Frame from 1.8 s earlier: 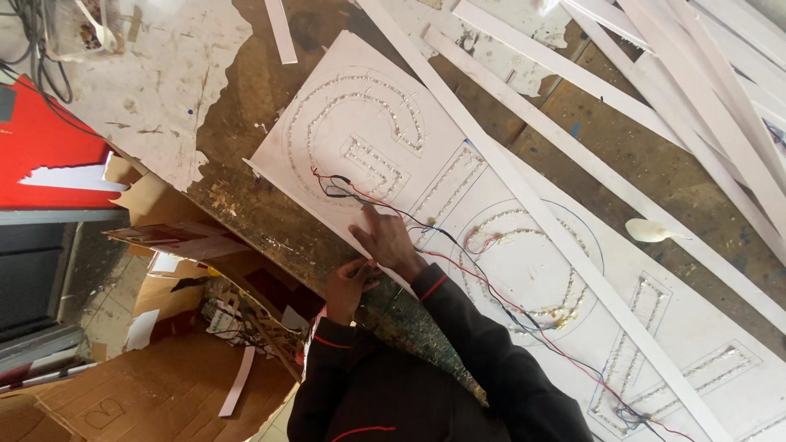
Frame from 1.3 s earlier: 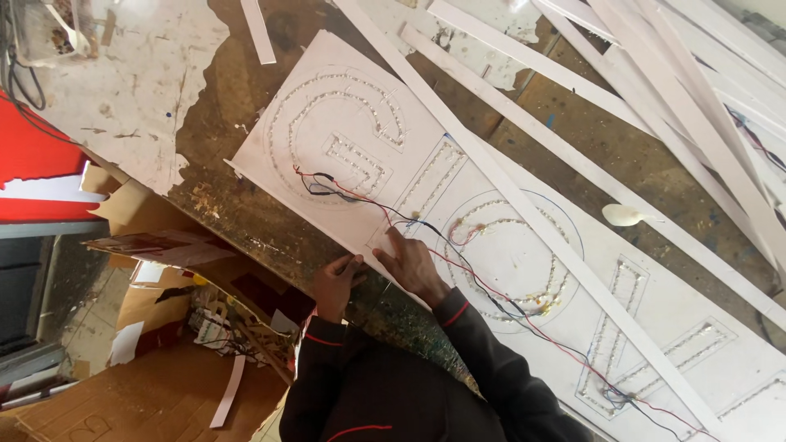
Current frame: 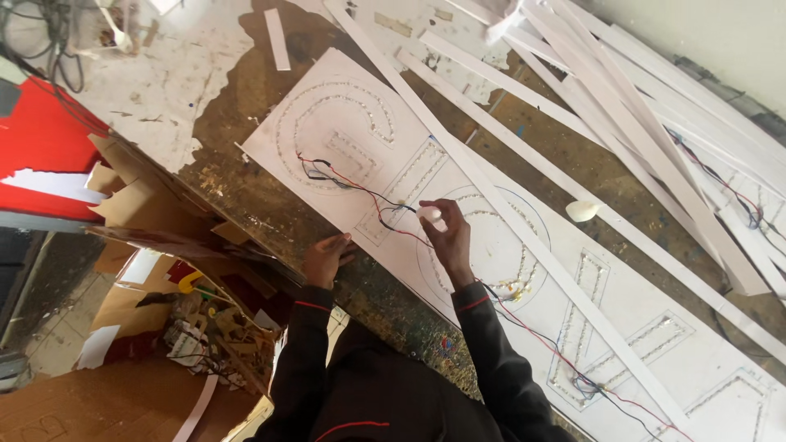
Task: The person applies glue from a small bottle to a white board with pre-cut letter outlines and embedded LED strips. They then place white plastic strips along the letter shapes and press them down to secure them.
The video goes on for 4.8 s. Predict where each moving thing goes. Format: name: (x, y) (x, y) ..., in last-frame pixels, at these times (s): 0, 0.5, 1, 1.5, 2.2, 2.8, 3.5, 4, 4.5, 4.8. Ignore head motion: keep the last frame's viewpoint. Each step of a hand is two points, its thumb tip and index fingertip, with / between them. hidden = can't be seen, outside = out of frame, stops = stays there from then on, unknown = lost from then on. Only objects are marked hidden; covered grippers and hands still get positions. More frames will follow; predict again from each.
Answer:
small white glue bottle: (431, 217) (414, 220) stops
left hand: (349, 235)/(346, 235) (351, 236)/(347, 238) (351, 236)/(347, 237) (349, 237)/(346, 238) (350, 236)/(337, 238) (376, 258)/(378, 254) (379, 256)/(376, 259) (398, 265)/(392, 269) (405, 272)/(400, 276) (419, 279)/(414, 285)
right hand: (421, 218)/(433, 206) (419, 254)/(428, 238) (398, 283)/(403, 283) (398, 281)/(402, 284) (396, 281)/(403, 285) (396, 280)/(404, 284) (397, 280)/(405, 282) (403, 284)/(411, 287) (431, 304)/(440, 309) (434, 307)/(443, 311)

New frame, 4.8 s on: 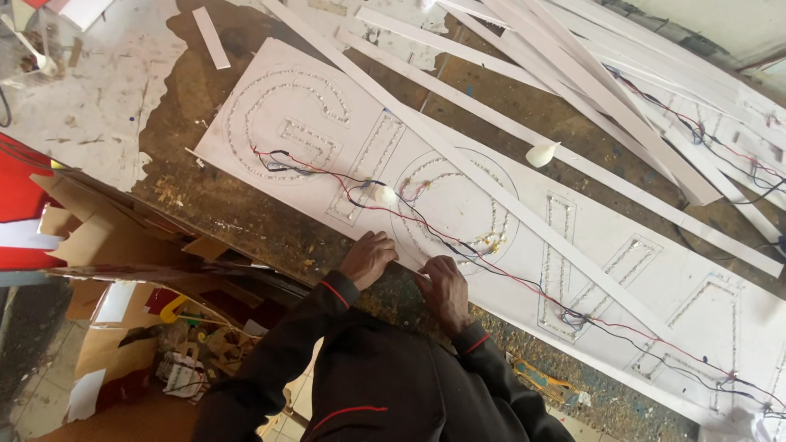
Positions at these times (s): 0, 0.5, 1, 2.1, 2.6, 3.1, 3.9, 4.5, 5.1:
small white glue bottle: (383, 194) (383, 194) (383, 194) (383, 194) (383, 194) (407, 224) hidden hidden hidden
left hand: (398, 253)/(394, 259) (401, 253)/(396, 255) (400, 258)/(392, 260) (411, 262)/(402, 270) stops
right hand: (417, 275)/(426, 278) (441, 290)/(448, 294) (444, 290)/(451, 294) (445, 292)/(452, 293) (416, 246)/(423, 244) (400, 223)/(411, 207) (385, 233)/(394, 227) (380, 225)/(387, 217) (431, 260)/(439, 253)

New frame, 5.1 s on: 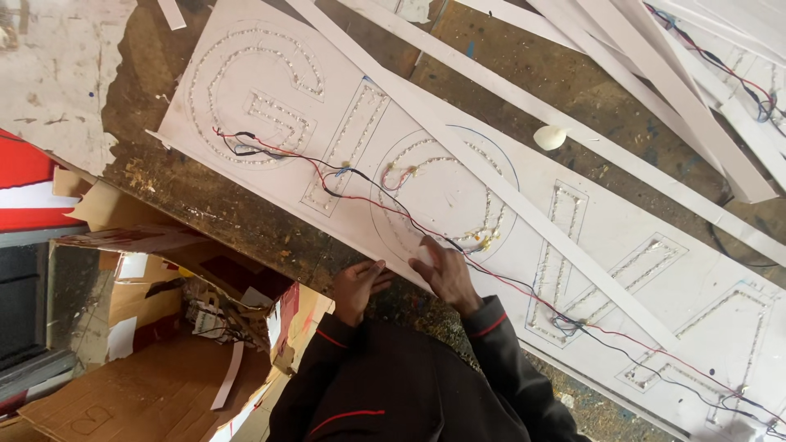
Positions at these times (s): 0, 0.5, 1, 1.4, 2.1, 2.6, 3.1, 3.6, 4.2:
small white glue bottle: hidden (454, 268) (470, 233) (463, 222) stops
left hand: (383, 261)/(385, 264) (384, 263)/(383, 262) (387, 270)/(384, 268) (386, 270)/(383, 267) (384, 273)/(382, 269) (385, 275)/(383, 271) (399, 278)/(393, 272) (412, 274)/(412, 275) (418, 275)/(411, 281)
right hand: (407, 263)/(419, 252) (440, 281)/(450, 271) (458, 248)/(472, 229) (429, 306)/(440, 291) (433, 301)/(439, 302) stops

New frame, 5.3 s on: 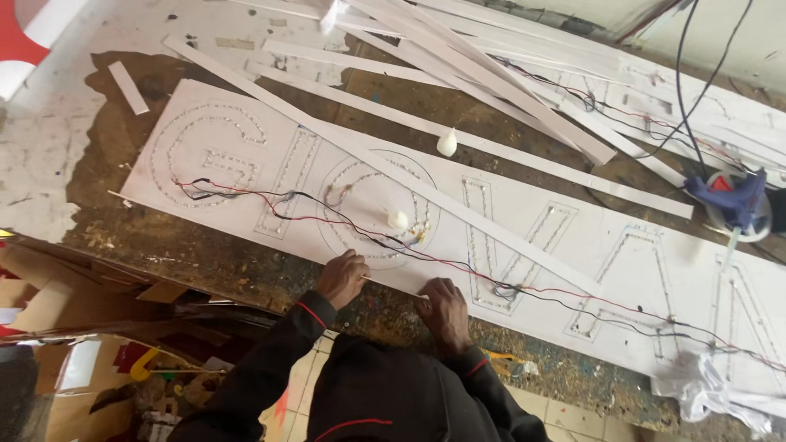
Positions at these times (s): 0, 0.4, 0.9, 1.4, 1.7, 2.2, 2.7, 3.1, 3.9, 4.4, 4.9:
left hand: (363, 280)/(362, 281) (366, 279)/(362, 282) (388, 288)/(381, 279) (405, 286)/(402, 288) (405, 287)/(400, 290) (403, 293)/(401, 292) (406, 295)/(405, 293) (410, 296)/(407, 292) (424, 287)/(419, 311) (415, 294)/(419, 301) (417, 290)/(414, 297)
right hand: (419, 300)/(420, 298) (419, 301)/(427, 303) (418, 301)/(429, 304) (428, 302)/(433, 308) (446, 307)/(448, 311) (445, 310)/(449, 310) (445, 308)/(451, 311) (447, 309)/(451, 311) (444, 307)/(448, 311) (424, 273)/(429, 273) (404, 227)/(410, 217)

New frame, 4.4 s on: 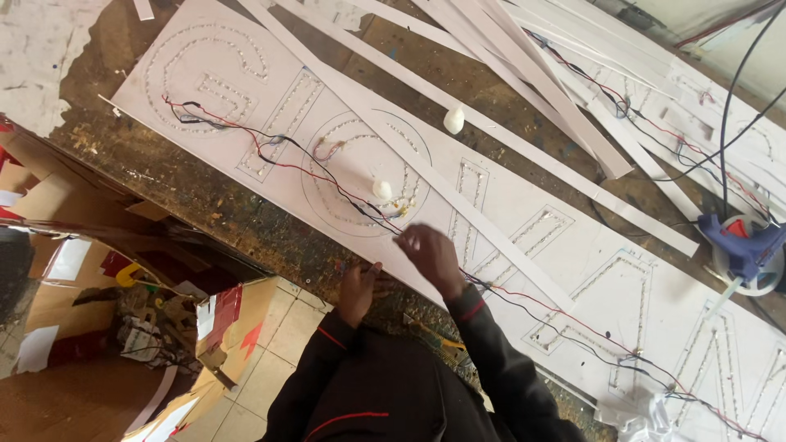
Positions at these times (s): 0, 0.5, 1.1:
right hand: (391, 246)/(398, 246) (379, 193)/(390, 185) (374, 237)/(387, 230)

